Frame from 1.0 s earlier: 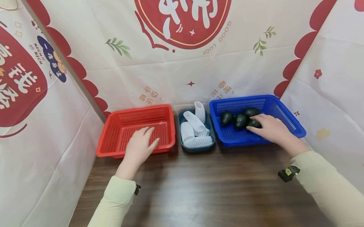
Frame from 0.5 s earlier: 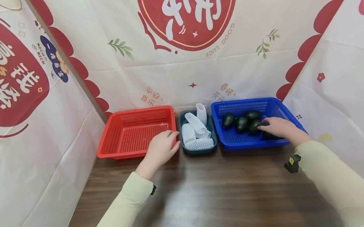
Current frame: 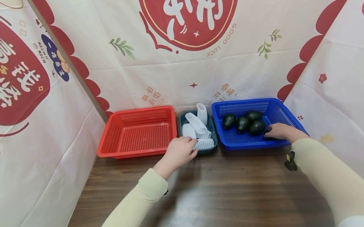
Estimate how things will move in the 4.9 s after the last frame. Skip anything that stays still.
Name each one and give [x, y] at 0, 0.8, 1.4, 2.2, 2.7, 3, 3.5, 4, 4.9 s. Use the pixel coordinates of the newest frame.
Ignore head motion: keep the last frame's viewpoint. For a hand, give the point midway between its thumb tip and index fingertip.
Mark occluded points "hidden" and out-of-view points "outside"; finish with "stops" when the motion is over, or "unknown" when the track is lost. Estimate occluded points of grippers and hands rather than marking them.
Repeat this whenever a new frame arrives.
dark green avocado: [268, 132] [269, 134] [273, 132] [251, 125] [231, 133] [218, 145] [210, 149] [206, 153] [205, 163]
left hand: [203, 145] [207, 149] [210, 151] [209, 150] [207, 151] [210, 152] [210, 155] [203, 154] [202, 162]
right hand: [273, 133] [275, 134] [274, 132] [254, 126] [235, 133] [224, 143] [219, 147] [220, 153] [217, 160]

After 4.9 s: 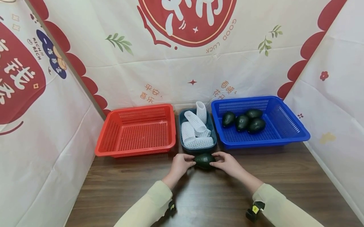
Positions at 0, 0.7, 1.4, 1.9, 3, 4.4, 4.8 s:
dark green avocado: [204, 161] [201, 162] [201, 166] [202, 168] [203, 165] [202, 161] [202, 161]
left hand: [201, 161] [199, 161] [198, 165] [198, 166] [202, 164] [195, 157] [192, 152]
right hand: [217, 159] [214, 160] [213, 163] [213, 161] [210, 164] [206, 150] [200, 145]

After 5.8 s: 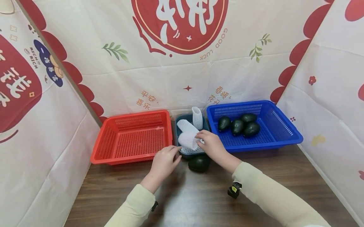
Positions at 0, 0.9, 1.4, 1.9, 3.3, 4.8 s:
dark green avocado: [198, 163] [198, 163] [198, 163] [199, 164] [201, 162] [196, 153]
white foam net sleeve: [189, 141] [190, 154] [186, 153] [181, 155] stops
left hand: [187, 152] [195, 153] [190, 153] [186, 154] [182, 154] [187, 154]
right hand: [201, 140] [202, 148] [203, 150] [208, 162] [208, 162] [202, 152]

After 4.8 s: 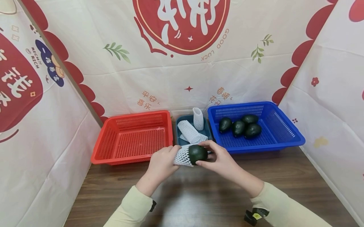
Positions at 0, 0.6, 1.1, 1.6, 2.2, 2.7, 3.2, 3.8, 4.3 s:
dark green avocado: [197, 154] [191, 152] [188, 151] [188, 152] [186, 153] [187, 152] [186, 149] [185, 146] [184, 145]
white foam net sleeve: [181, 156] [181, 154] [179, 153] [182, 153] [184, 154] [186, 152] [185, 149] [184, 146] [184, 145]
left hand: [187, 155] [191, 153] [190, 151] [194, 149] [196, 149] [197, 150] [193, 149] [183, 145] [178, 141]
right hand: [202, 154] [199, 151] [200, 152] [196, 152] [196, 153] [192, 150] [196, 147] [200, 145] [197, 147]

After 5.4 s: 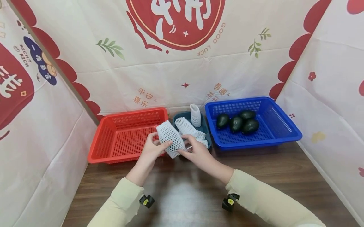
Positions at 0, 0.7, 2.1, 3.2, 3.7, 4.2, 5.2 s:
dark green avocado: [172, 140] [153, 132] [157, 135] stops
white foam net sleeve: [171, 139] [153, 131] [157, 134] stops
left hand: [172, 136] [156, 127] [165, 131] [158, 124] [166, 126] [180, 128] [210, 143]
right hand: [185, 143] [170, 153] [170, 151] [177, 147] [205, 131] [233, 124] [253, 128]

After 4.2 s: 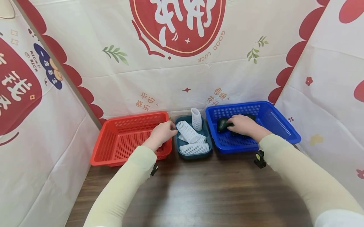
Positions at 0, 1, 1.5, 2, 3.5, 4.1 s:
dark green avocado: [249, 130] [247, 131] [249, 134] [251, 137] [214, 144] [204, 154]
left hand: [182, 130] [211, 145] [211, 146] [210, 146] [207, 148] [199, 155]
right hand: [233, 127] [252, 131] unknown

